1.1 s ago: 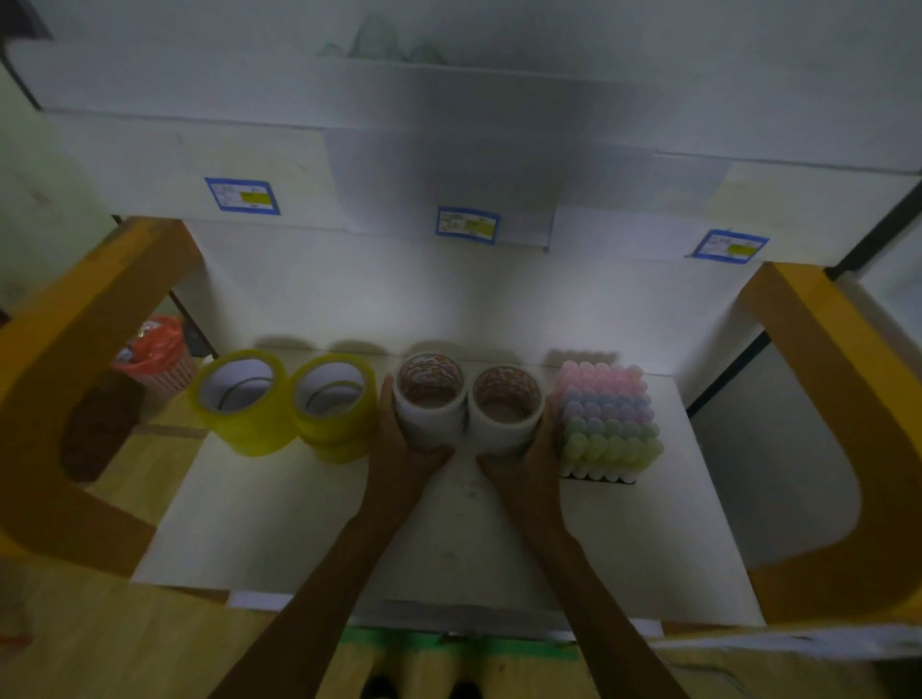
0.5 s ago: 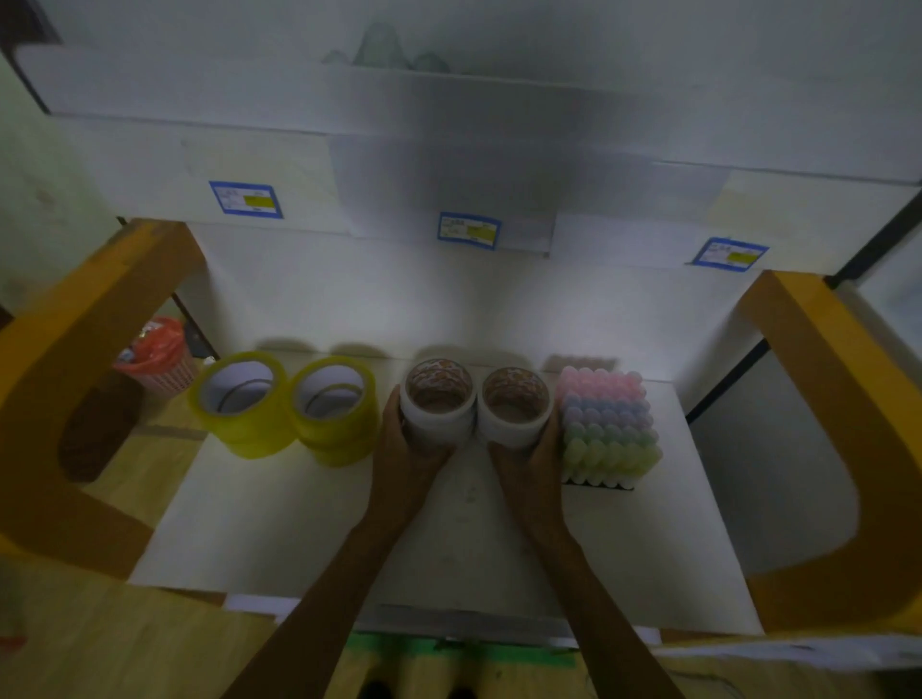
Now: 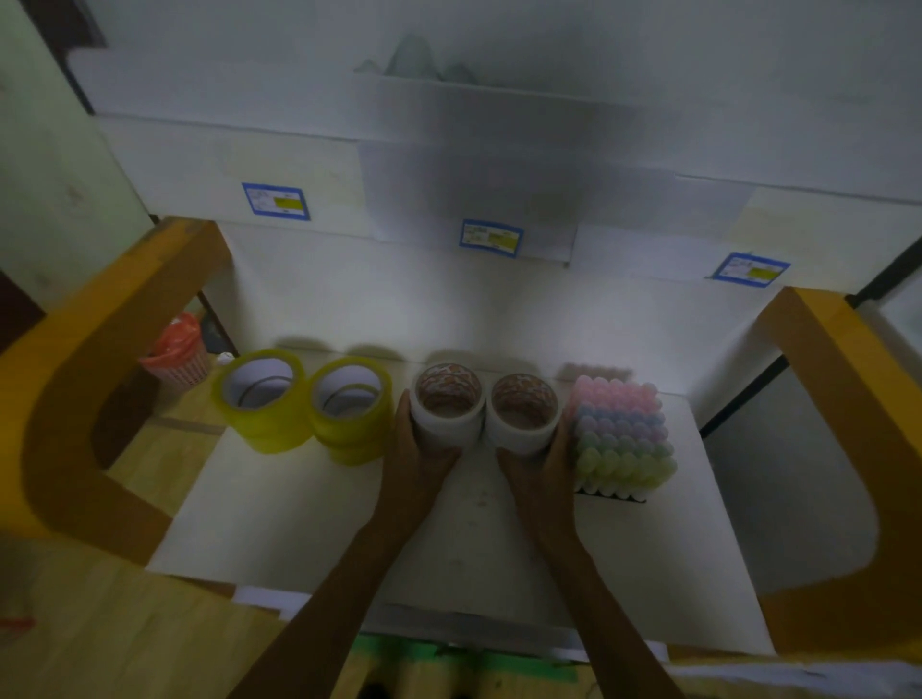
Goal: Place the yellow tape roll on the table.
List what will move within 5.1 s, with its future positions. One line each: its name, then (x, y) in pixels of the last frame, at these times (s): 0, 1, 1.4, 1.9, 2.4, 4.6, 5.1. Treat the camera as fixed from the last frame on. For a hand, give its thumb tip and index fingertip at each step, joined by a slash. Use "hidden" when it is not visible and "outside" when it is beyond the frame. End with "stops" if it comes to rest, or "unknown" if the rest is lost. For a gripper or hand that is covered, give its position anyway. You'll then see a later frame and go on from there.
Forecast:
left hand: (463, 436)/(417, 390) (266, 431)/(230, 400) (253, 435)/(240, 408) (257, 432)/(239, 391) (284, 432)/(233, 379) (517, 550)/(504, 458) unknown
right hand: (500, 444)/(569, 403) (332, 453)/(370, 403) (332, 450)/(364, 406) (339, 447)/(387, 396) (333, 437)/(394, 393) (577, 518)/(623, 482) (627, 511)/(647, 462)

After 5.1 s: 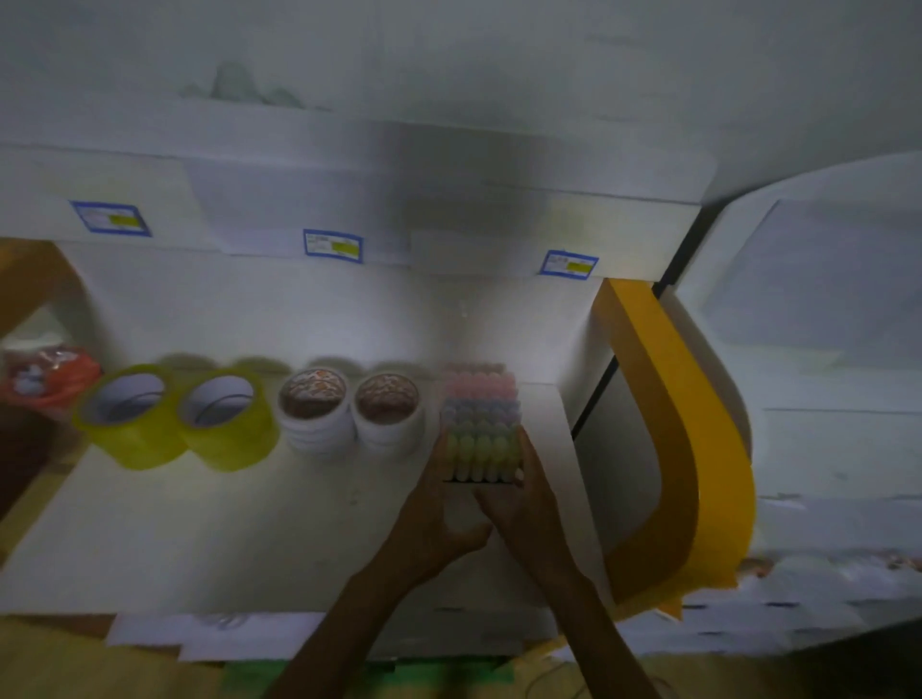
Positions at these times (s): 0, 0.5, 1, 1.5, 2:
pack of pastel glue sticks: (481, 427) (507, 422) stops
right hand: (478, 491)/(484, 442) (504, 468)/(525, 424) (361, 463)/(429, 406) (368, 448)/(416, 399) (366, 448)/(425, 397)

